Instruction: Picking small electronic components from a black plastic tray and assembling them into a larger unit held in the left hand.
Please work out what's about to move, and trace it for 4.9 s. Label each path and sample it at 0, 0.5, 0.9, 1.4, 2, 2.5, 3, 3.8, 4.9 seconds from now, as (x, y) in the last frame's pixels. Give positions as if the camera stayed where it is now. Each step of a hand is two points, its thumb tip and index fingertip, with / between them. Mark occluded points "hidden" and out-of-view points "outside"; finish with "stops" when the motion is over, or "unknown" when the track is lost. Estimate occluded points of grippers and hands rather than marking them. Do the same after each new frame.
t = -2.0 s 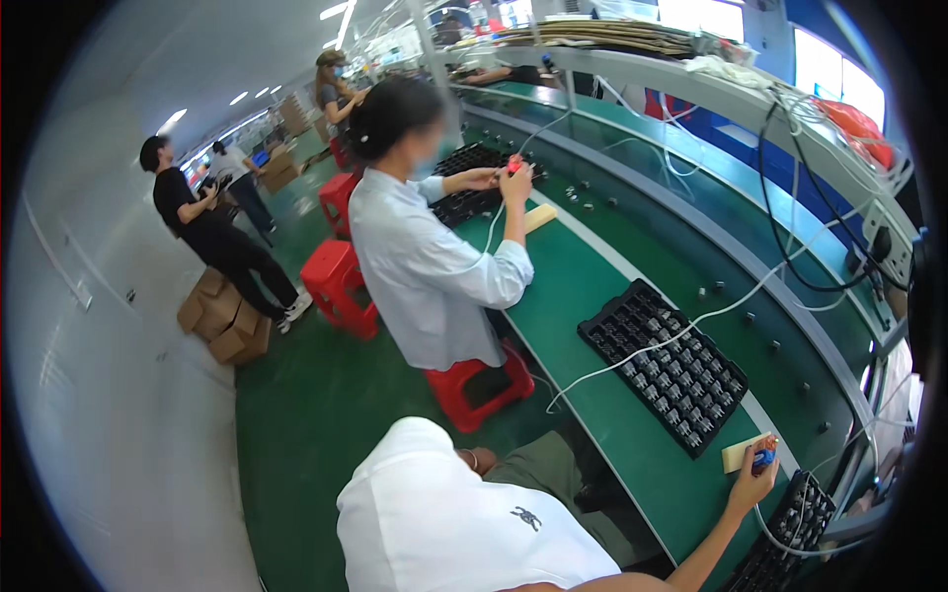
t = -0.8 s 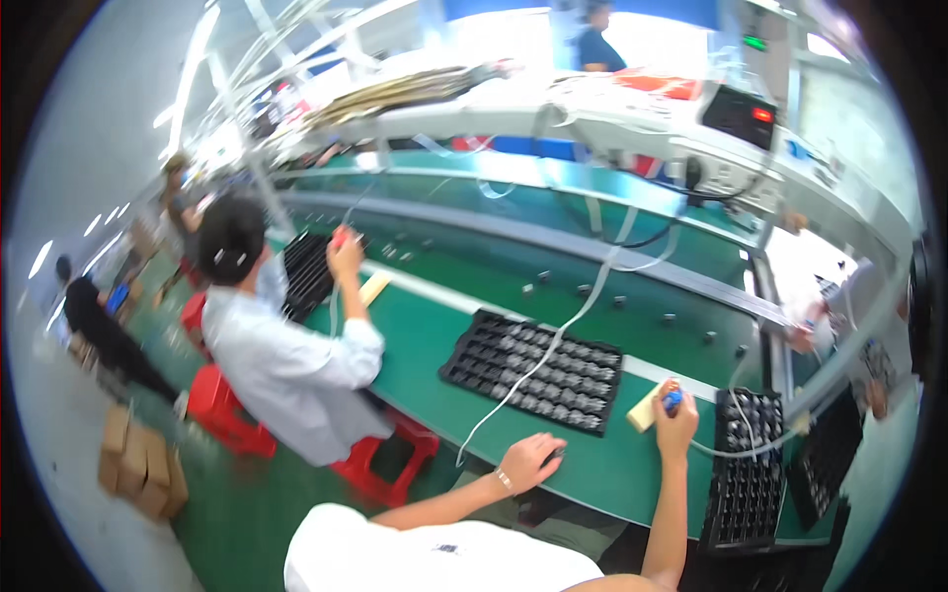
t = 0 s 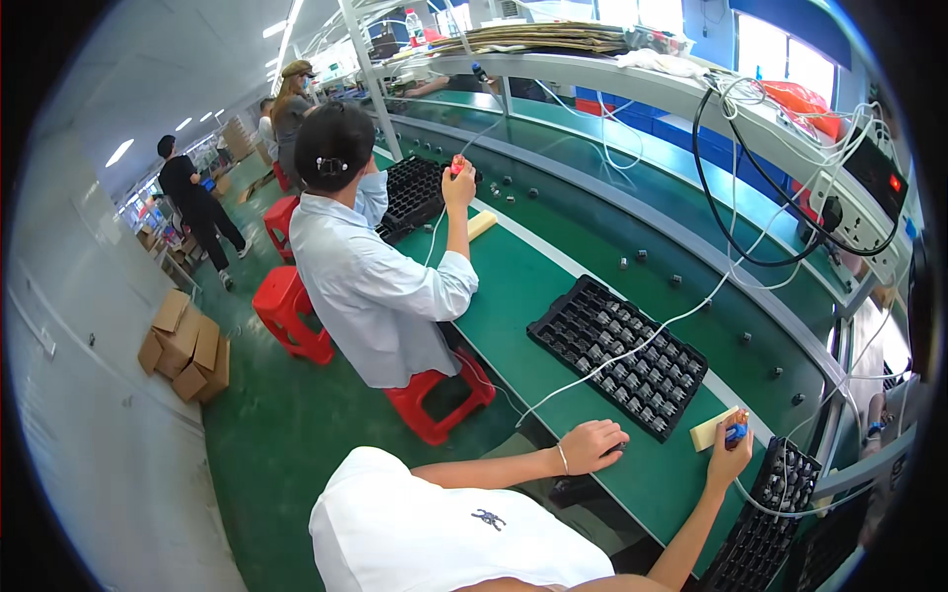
small plug component: (615, 445) hidden hidden hidden hidden (629, 432) (632, 441) (628, 445) (628, 448)
left hand: (618, 454)/(622, 439) (652, 445)/(671, 423) (590, 587)/(581, 590) (591, 536)/(575, 530) (662, 455)/(658, 441) (639, 440)/(637, 434) (639, 448)/(638, 442) stops

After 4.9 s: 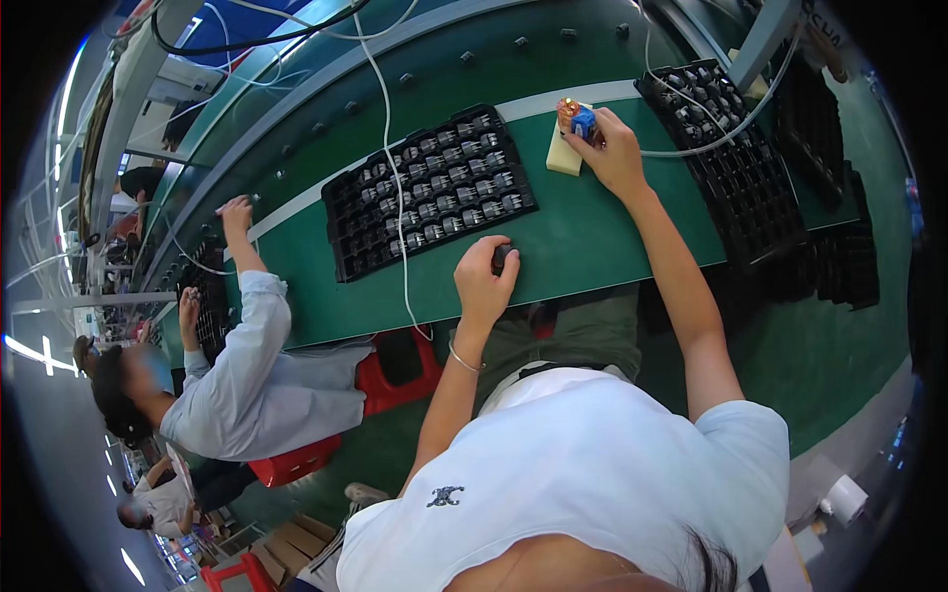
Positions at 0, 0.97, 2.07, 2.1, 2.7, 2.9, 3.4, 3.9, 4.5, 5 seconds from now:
blue clamp tester with cable: (581, 121) (529, 43) (533, 179) (533, 181) (536, 185) (540, 182) (606, 116) (593, 123) (579, 119) (583, 117)
small plug component: (502, 256) (507, 241) (497, 206) (497, 207) (507, 208) (512, 197) hidden hidden hidden hidden
left hand: (511, 250)/(505, 242) (521, 244)/(508, 236) (512, 226)/(492, 214) (512, 226)/(493, 215) (522, 226)/(494, 210) (521, 217)/(499, 203) (466, 203)/(432, 187) (377, 194)/(369, 196) (367, 186)/(358, 199) (449, 201)/(456, 204)
right hand: (570, 134)/(581, 118) (524, 51)/(531, 36) (522, 168)/(509, 163) (522, 168)/(509, 164) (525, 172)/(509, 174) (530, 169)/(512, 169) (588, 124)/(594, 97) (577, 130)/(593, 117) (569, 133)/(584, 118) (573, 131)/(586, 115)

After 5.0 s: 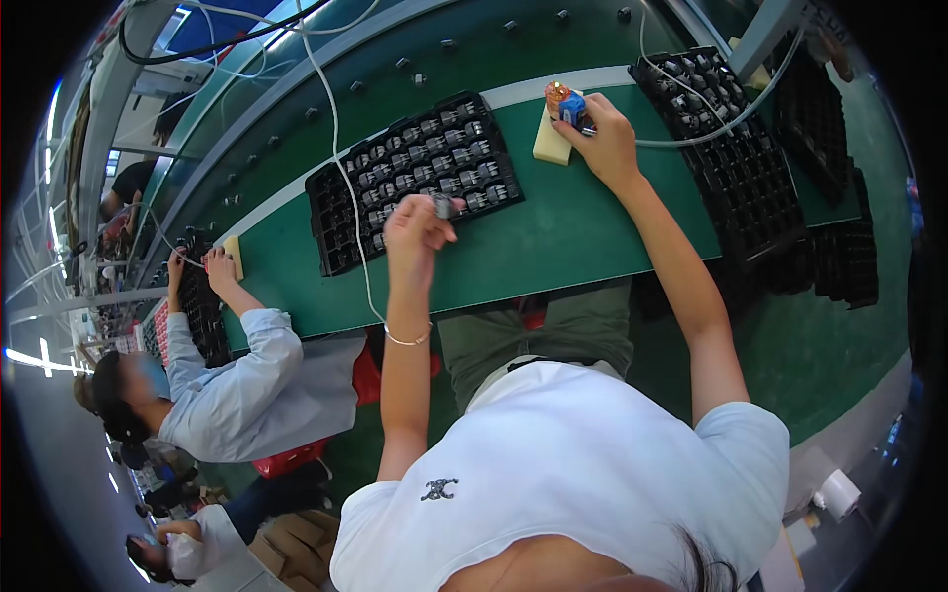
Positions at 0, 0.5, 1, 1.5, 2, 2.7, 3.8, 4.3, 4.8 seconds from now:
blue clamp tester with cable: (570, 108) (536, 36) (535, 20) (526, 168) (546, 158) (605, 117) (588, 113) (590, 112) (547, 33)
small plug component: (441, 206) (482, 240) (487, 233) (486, 202) (512, 176) hidden hidden hidden hidden
left hand: (427, 201)/(434, 203) (496, 238)/(483, 234) (499, 236)/(480, 230) (496, 215)/(474, 208) (512, 192)/(491, 184) (370, 219)/(359, 236) (464, 240)/(460, 229) (466, 238)/(465, 232) (467, 234)/(456, 230)
right hand: (559, 123)/(574, 106) (523, 52)/(529, 28) (519, 30)/(528, 24) (512, 158)/(495, 150) (534, 150)/(518, 139) (578, 118)/(589, 94) (570, 126)/(588, 106) (569, 123)/(587, 104) (530, 46)/(545, 37)

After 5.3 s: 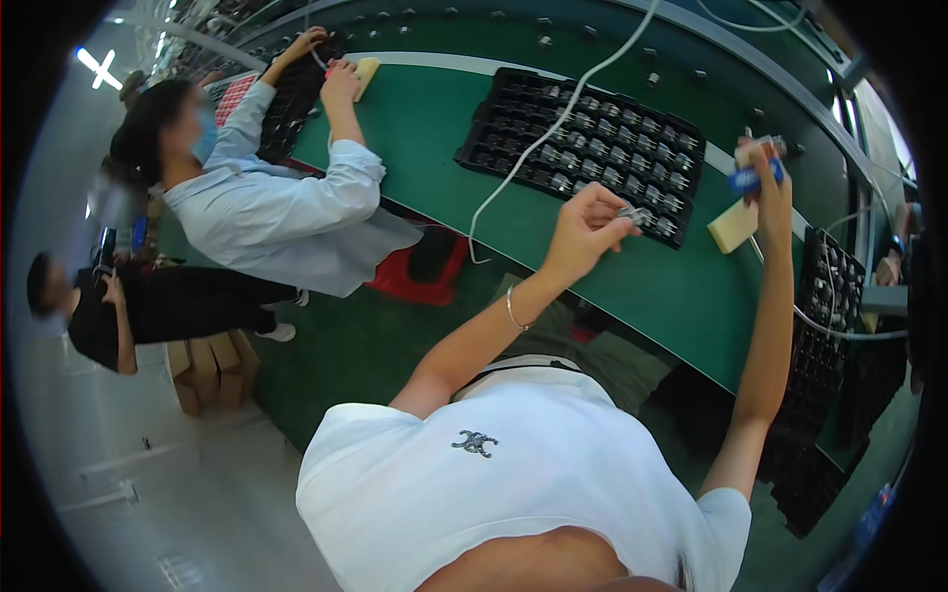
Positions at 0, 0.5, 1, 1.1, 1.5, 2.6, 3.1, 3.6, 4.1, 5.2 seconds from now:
blue clamp tester with cable: (757, 170) (700, 221) (694, 224) (696, 227) (697, 229) (775, 240) (776, 243) (772, 234) stops
small plug component: (630, 216) (664, 216) (665, 222) (668, 225) (667, 226) hidden hidden hidden hidden hidden
left hand: (627, 224)/(622, 209) (662, 227)/(650, 210) (664, 234)/(651, 217) (667, 238)/(655, 220) (668, 242)/(662, 221) (603, 167)/(591, 144) (602, 168)/(590, 150) (600, 164)/(588, 145) stops
right hand: (757, 149)/(742, 154) (707, 199)/(686, 190) (701, 207)/(680, 197) (702, 207)/(681, 199) (699, 214)/(682, 200) (761, 232)/(782, 220) (762, 231)/(781, 221) (758, 224)/(772, 218) (755, 224)/(767, 225) (754, 220)/(764, 218)

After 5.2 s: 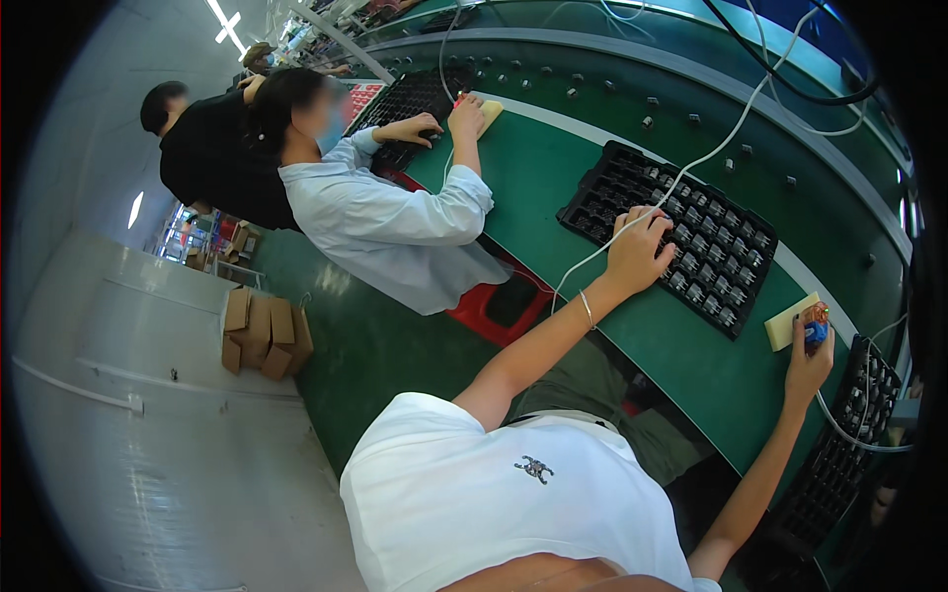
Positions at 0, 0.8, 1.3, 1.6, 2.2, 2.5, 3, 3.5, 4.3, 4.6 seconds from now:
blue clamp tester with cable: (815, 329) (813, 329) (811, 322) (810, 321) (828, 285) (829, 221) (788, 293) (748, 338) (835, 337) (816, 326)
small plug component: hidden hidden hidden (683, 234) (724, 289) (726, 293) (722, 298) (718, 332) hidden hidden
left hand: (671, 247)/(669, 229) (639, 200)/(629, 196) (646, 204)/(632, 202) (683, 223)/(684, 225) (728, 289)/(725, 284) (730, 302)/(729, 286) (721, 305)/(718, 288) (712, 342)/(713, 323) (638, 223)/(616, 221) (636, 221)/(621, 221)
right hand: (803, 320)/(812, 319) (797, 325)/(815, 321) (796, 318)/(814, 319) (793, 320)/(813, 315) (808, 279)/(823, 275) (812, 221)/(827, 224) (797, 271)/(783, 270) (760, 320)/(744, 312) (825, 323)/(845, 319) (799, 315)/(819, 310)

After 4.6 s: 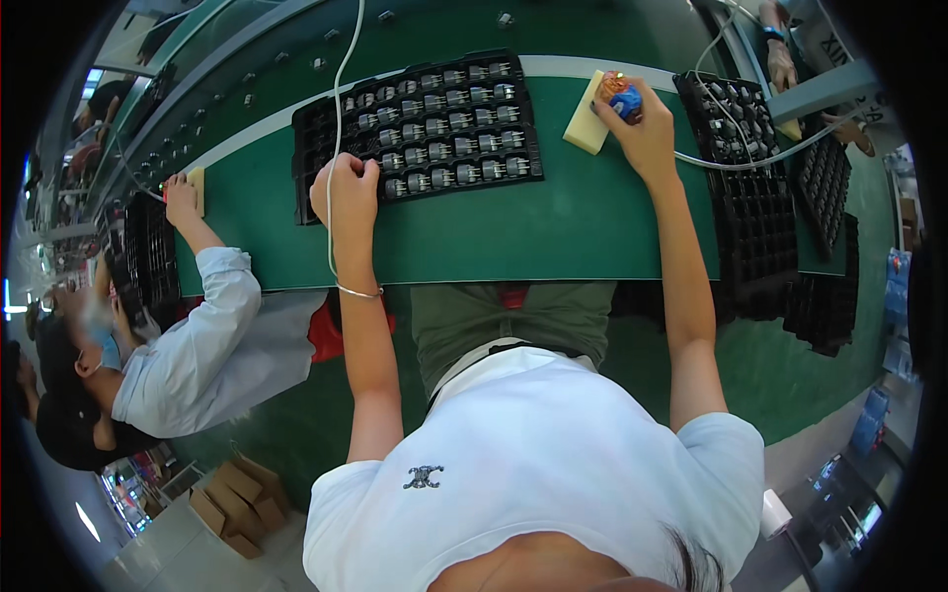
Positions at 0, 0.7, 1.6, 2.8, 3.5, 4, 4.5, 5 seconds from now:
blue clamp tester with cable: (624, 99) (618, 94) (582, 17) (579, 127) (575, 133) (577, 132) (578, 129) (571, 123)
small plug component: hidden (474, 149) (483, 137) (524, 136) (520, 144) (524, 143) stops
left hand: (370, 160)/(357, 173) (476, 152)/(476, 136) (491, 145)/(474, 135) (529, 154)/(508, 136) (525, 156)/(506, 139) (529, 158)/(511, 140) (530, 160)/(511, 143) (532, 152)/(512, 134)
right hand: (598, 103)/(616, 82) (595, 97)/(611, 79) (557, 15)/(567, 8) (550, 131)/(547, 106) (546, 137)/(544, 113) (547, 137)/(545, 113) (546, 134)/(544, 112) (555, 117)/(549, 100)

